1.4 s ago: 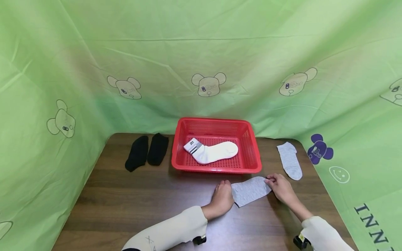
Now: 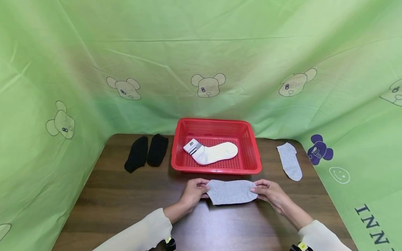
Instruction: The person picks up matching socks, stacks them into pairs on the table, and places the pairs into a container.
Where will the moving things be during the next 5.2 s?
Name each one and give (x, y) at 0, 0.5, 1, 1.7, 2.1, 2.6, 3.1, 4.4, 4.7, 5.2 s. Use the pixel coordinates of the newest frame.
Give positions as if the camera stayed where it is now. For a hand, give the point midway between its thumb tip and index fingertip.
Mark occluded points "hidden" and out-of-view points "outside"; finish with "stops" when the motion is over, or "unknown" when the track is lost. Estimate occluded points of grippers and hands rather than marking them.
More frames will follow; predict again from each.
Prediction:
gray ankle sock: (231, 192) (214, 194) (210, 193) (211, 194) (211, 194) (211, 194) (213, 189) (216, 187) stops
left hand: (215, 187) (198, 187) (195, 186) (197, 188) (202, 204) (200, 202) (199, 191) (201, 183) stops
right hand: (256, 189) (238, 194) (234, 194) (238, 195) (233, 203) (233, 203) (234, 194) (240, 183) stops

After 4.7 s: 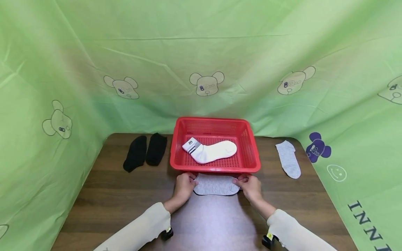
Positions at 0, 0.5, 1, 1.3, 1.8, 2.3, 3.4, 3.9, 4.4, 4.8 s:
gray ankle sock: (288, 159) (288, 159) (288, 159) (287, 156) (287, 157) (288, 161) (275, 185) (270, 188) stops
left hand: (200, 182) (199, 184) (200, 182) (190, 168) (185, 170) (184, 169) (185, 170) (210, 179) (257, 196) (259, 194)
right hand: (241, 182) (242, 183) (267, 180) (291, 176) (297, 177) (296, 182) (263, 200) (267, 188) (291, 178) (288, 179)

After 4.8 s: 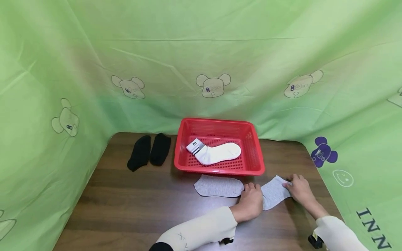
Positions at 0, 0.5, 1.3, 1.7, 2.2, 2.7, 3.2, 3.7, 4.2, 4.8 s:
gray ankle sock: (274, 192) (276, 194) (268, 190) (253, 189) (241, 192) (230, 193) (224, 201) (223, 208) stops
left hand: (263, 197) (263, 201) (258, 187) (241, 189) (227, 190) (216, 189) (209, 196) (205, 205) (204, 205) (208, 203)
right hand: (293, 183) (294, 186) (282, 190) (272, 188) (260, 192) (251, 193) (245, 200) (246, 209) stops

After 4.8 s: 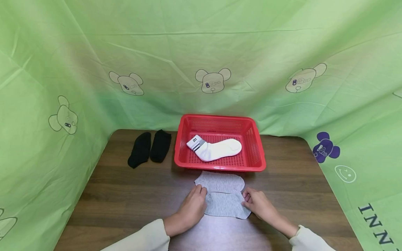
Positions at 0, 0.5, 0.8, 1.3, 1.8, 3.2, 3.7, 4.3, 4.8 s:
gray ankle sock: (225, 205) (231, 207) (236, 207) (227, 204) (228, 208) (221, 185) (220, 182) (220, 182) (220, 190)
left hand: (209, 200) (225, 206) (235, 198) (236, 203) (235, 204) (204, 183) (203, 181) (203, 180) (201, 189)
right hand: (248, 204) (250, 207) (245, 203) (237, 198) (234, 212) (247, 181) (246, 180) (245, 182) (244, 191)

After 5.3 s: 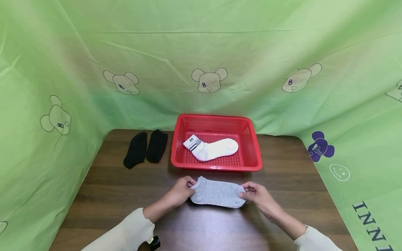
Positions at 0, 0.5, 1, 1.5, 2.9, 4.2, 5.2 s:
gray ankle sock: (217, 193) (220, 168) (217, 144) (214, 141) (215, 148) (211, 148) (211, 148)
black ankle sock: (136, 150) (136, 150) (136, 150) (136, 150) (136, 150) (138, 148) (150, 171)
left hand: (199, 191) (200, 165) (197, 141) (197, 138) (199, 145) (138, 163) (166, 185)
right hand: (243, 194) (249, 168) (244, 143) (238, 138) (236, 144) (254, 171) (254, 171)

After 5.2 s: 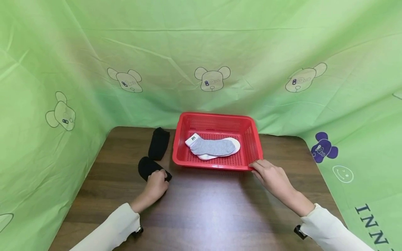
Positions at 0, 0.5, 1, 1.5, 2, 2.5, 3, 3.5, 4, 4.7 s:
black ankle sock: (152, 169) (160, 176) (160, 177) (161, 178) (180, 181) (207, 187) (221, 187) (222, 185) (226, 186) (229, 187)
left hand: (167, 183) (151, 163) (149, 167) (151, 168) (172, 175) (194, 180) (206, 181) (206, 178) (207, 179) (235, 187)
right hand: (256, 170) (212, 188) (176, 180) unknown

